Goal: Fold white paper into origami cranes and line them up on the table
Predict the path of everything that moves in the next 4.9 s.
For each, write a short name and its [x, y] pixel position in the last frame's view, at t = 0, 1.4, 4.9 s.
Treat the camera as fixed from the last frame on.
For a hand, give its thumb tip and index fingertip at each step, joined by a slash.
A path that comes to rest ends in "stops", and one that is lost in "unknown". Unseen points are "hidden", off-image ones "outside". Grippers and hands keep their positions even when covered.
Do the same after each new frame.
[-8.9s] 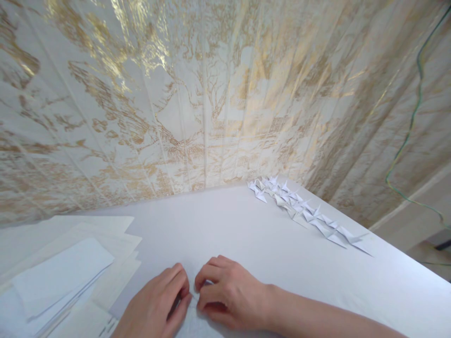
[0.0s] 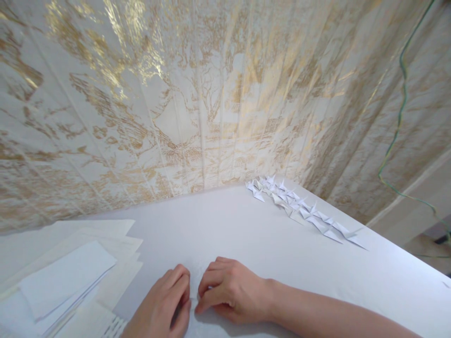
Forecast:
small folded white origami paper: [194, 301] [196, 298] [179, 296]
right hand: [209, 306]/[198, 316] [212, 309]/[218, 317] [180, 298]/[182, 300]

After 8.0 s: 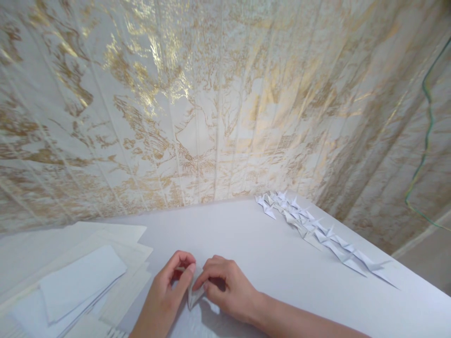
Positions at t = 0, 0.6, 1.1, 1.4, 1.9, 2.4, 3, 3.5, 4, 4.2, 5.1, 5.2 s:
small folded white origami paper: [195, 290] [197, 287] [201, 284] [199, 288] [202, 282] [206, 279] [203, 282] [201, 286] [201, 285] [203, 287] stops
left hand: [196, 263]/[195, 269] [197, 263]/[197, 271] [200, 268]/[196, 283] [200, 269]/[198, 286] [196, 272]/[199, 274] [200, 292]/[208, 288] [192, 278]/[195, 285] [193, 274]/[196, 279] [195, 272]/[196, 281] [198, 274]/[196, 284] [198, 276]/[202, 280] [199, 277]/[203, 281]
right hand: [207, 288]/[194, 301] [209, 283]/[195, 291] [211, 275]/[202, 279] [209, 283]/[199, 287] [216, 271]/[203, 275] [220, 272]/[202, 266] [210, 281]/[199, 271] [206, 274]/[205, 278] [209, 268]/[204, 277] [211, 271]/[202, 277] [212, 278]/[200, 269] [211, 279]/[200, 270]

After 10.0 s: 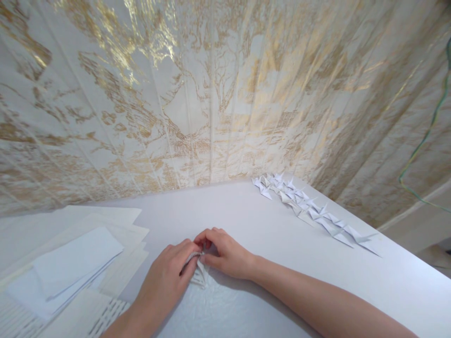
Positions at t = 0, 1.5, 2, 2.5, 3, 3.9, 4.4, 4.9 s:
small folded white origami paper: [199, 268] [197, 266] [196, 267] [196, 271] [195, 269] [196, 274] stops
left hand: [196, 256]/[201, 262] [197, 251]/[195, 259] [195, 250]/[196, 255] [199, 251]/[195, 258] [195, 246]/[195, 252] [203, 256]/[199, 259] stops
right hand: [203, 259]/[195, 249] [205, 247]/[197, 253] [202, 259]/[199, 257] [199, 257]/[200, 259] [196, 259]/[201, 260] [200, 262]/[206, 262] stops

